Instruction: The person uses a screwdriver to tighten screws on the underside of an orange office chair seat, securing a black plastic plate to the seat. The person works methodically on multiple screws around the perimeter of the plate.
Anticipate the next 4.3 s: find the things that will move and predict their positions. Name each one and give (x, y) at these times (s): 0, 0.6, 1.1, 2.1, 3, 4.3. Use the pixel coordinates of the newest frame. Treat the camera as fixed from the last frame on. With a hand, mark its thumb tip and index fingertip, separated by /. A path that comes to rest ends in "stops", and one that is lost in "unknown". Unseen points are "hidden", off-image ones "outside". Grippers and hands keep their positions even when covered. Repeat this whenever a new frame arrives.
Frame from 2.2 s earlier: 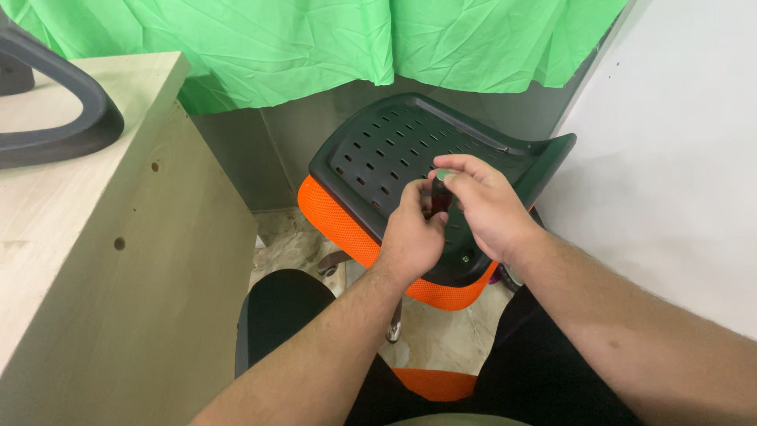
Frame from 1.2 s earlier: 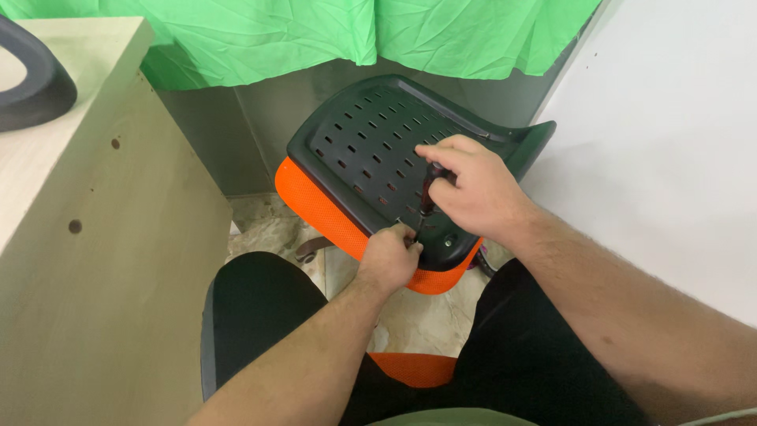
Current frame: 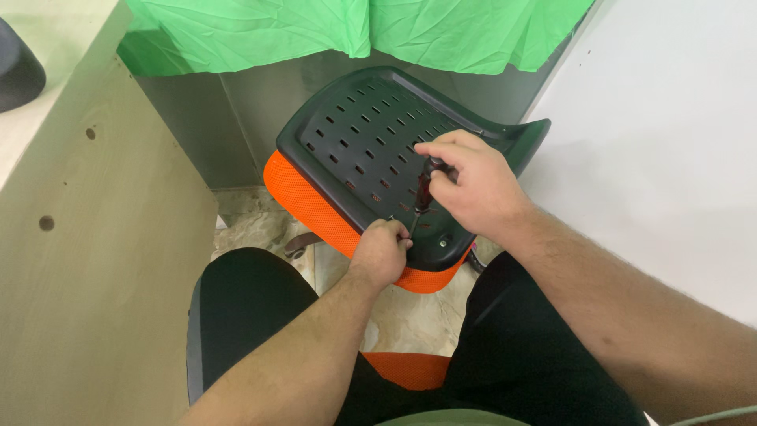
left hand: (408, 243)/(405, 239) (412, 241)/(411, 230) (412, 234)/(405, 220) (428, 227)/(416, 220) (426, 184)/(418, 163) (422, 193)/(413, 163)

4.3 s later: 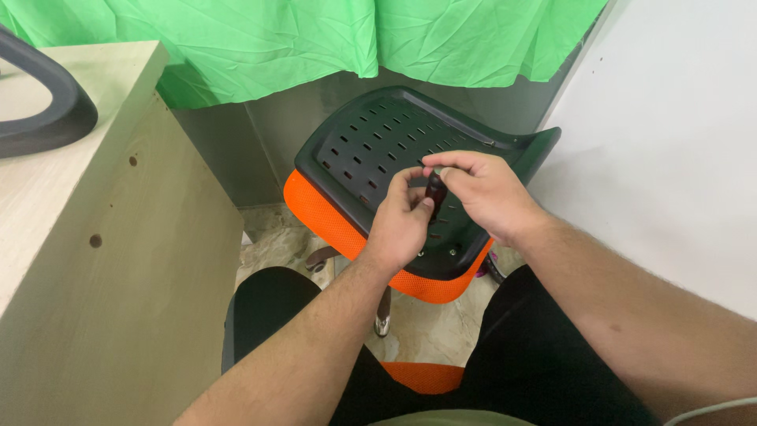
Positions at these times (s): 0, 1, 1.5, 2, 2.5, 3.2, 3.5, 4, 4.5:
dark red-handled screwdriver: (435, 192) (435, 202) (438, 191) (477, 192) (486, 196) (492, 200) (478, 202) (412, 200) (425, 196)
orange office chair seat: (335, 230) (335, 230) (335, 230) (330, 229) (333, 233) (334, 238) (337, 238) (389, 284) (408, 269)
left hand: (429, 200)/(420, 172) (426, 199)/(415, 171) (434, 215)/(425, 181) (411, 245)/(400, 227) (410, 248)/(414, 229) (460, 216)/(454, 207) (483, 241)/(441, 215) (410, 247)/(379, 207) (402, 231)/(392, 225)
right hand: (442, 174)/(425, 163) (434, 179)/(422, 170) (441, 196)/(433, 168) (472, 199)/(472, 186) (478, 201)/(479, 188) (489, 210)/(490, 204) (480, 209)/(480, 207) (411, 208)/(411, 207) (420, 198)/(417, 196)

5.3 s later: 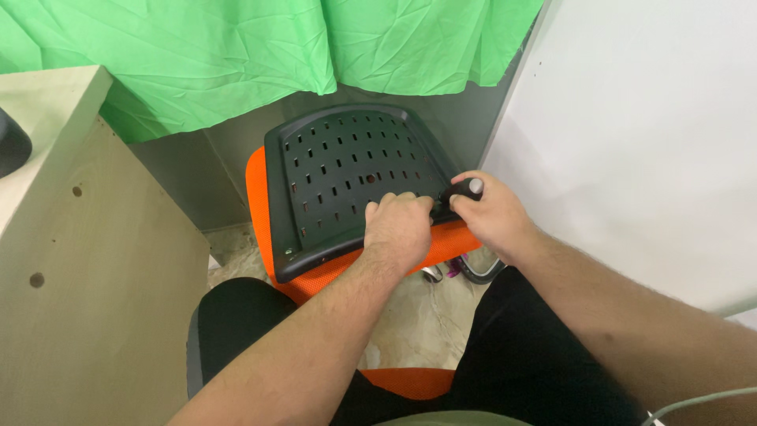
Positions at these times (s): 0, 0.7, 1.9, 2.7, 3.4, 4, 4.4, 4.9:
dark red-handled screwdriver: (457, 194) (394, 199) (376, 196) (353, 207) (341, 216) (369, 217) (366, 214) (360, 211)
orange office chair seat: (343, 267) (361, 278) (276, 257) (272, 250) stops
small metal screw: hidden hidden (393, 249) (389, 227) (390, 255) (400, 262) (393, 265) (386, 271)
left hand: (423, 224)/(425, 216) (370, 229)/(360, 223) (361, 231)/(342, 168) (353, 219)/(354, 199) (332, 221)/(339, 200) (367, 231)/(363, 213) (367, 229)/(360, 215) (365, 225)/(356, 208)
right hand: (454, 202)/(451, 185) (387, 206)/(385, 204) (356, 211)/(356, 190) (388, 226)/(375, 219) (393, 252)/(385, 249) (402, 258)/(397, 256) (400, 269)/(400, 269) (395, 275)/(391, 274)

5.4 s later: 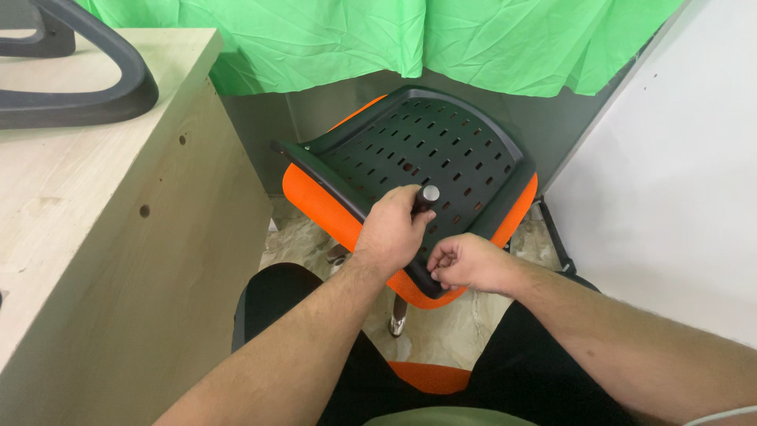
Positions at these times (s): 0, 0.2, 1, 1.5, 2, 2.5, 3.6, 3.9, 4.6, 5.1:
dark red-handled screwdriver: (423, 201) (423, 200) (433, 207) (434, 206) (432, 206) (433, 207) (507, 206) (507, 211) (497, 215) (480, 212)
left hand: (430, 213)/(422, 196) (429, 214)/(421, 197) (435, 222)/(428, 201) (437, 221)/(427, 203) (436, 220)/(426, 205) (437, 220)/(426, 201) (427, 266)/(431, 266) (428, 264)/(432, 262) (451, 274)/(444, 259) (482, 237)/(472, 210)
right hand: (439, 276)/(433, 274) (438, 273)/(429, 272) (457, 268)/(454, 265) (452, 270)/(449, 262) (453, 272)/(460, 274) (451, 270)/(457, 269) (502, 203)/(519, 188) (502, 210)/(521, 194) (484, 222)/(500, 189) (495, 193)/(484, 167)

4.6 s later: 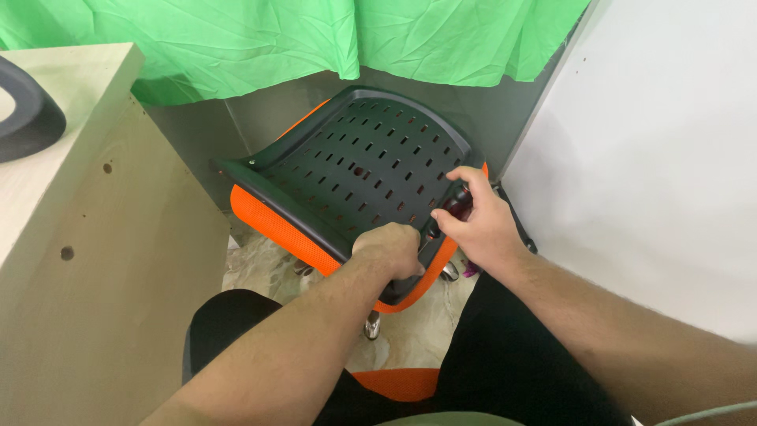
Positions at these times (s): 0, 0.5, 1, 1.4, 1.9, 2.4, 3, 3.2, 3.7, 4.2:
dark red-handled screwdriver: (453, 209) (435, 209) (432, 205) stops
left hand: (415, 274)/(408, 259) (440, 234)/(429, 207) (432, 220)/(436, 203) (438, 231)/(427, 199) (429, 217)/(430, 202) (435, 230)/(423, 203) (436, 230)/(422, 195) (429, 219)/(428, 187) (433, 227)/(419, 192) (424, 229)/(425, 191)
right hand: (441, 218)/(454, 184) (447, 189)/(434, 163) (444, 190)/(432, 174) (436, 192)/(439, 183) (441, 183)/(434, 166) (432, 188)/(441, 182) (429, 192)/(437, 187) (437, 188)/(427, 175) (428, 197)/(442, 181) (435, 194)/(430, 178)

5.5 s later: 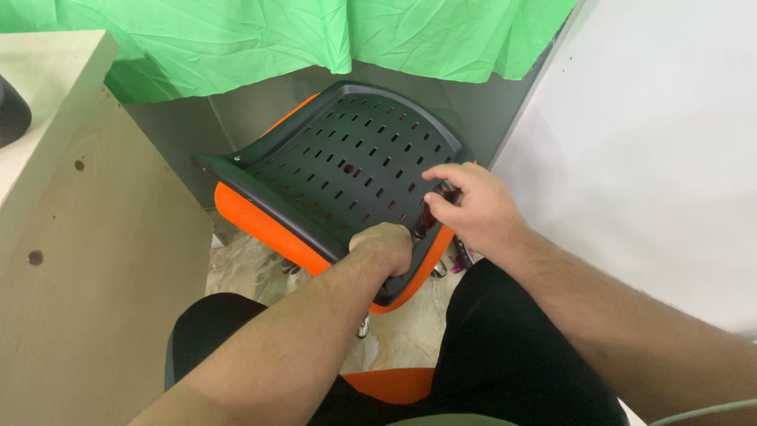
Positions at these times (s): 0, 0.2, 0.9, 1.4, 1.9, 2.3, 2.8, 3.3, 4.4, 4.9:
left hand: (389, 262)/(396, 258) (387, 267)/(391, 262) (388, 263)/(394, 257) (389, 262)/(397, 253) (389, 263)/(396, 253) (391, 261)/(398, 253) (390, 261)/(400, 253) (392, 273)/(397, 257) (421, 268)/(416, 239) (435, 248)/(416, 228)
right hand: (435, 203)/(432, 183) (445, 196)/(425, 171) (445, 197)/(428, 170) (434, 200)/(431, 177) (443, 195)/(427, 172) (447, 198)/(425, 177) (437, 202)/(430, 179) (430, 201)/(447, 205) (429, 193)/(455, 215) (435, 201)/(446, 192)

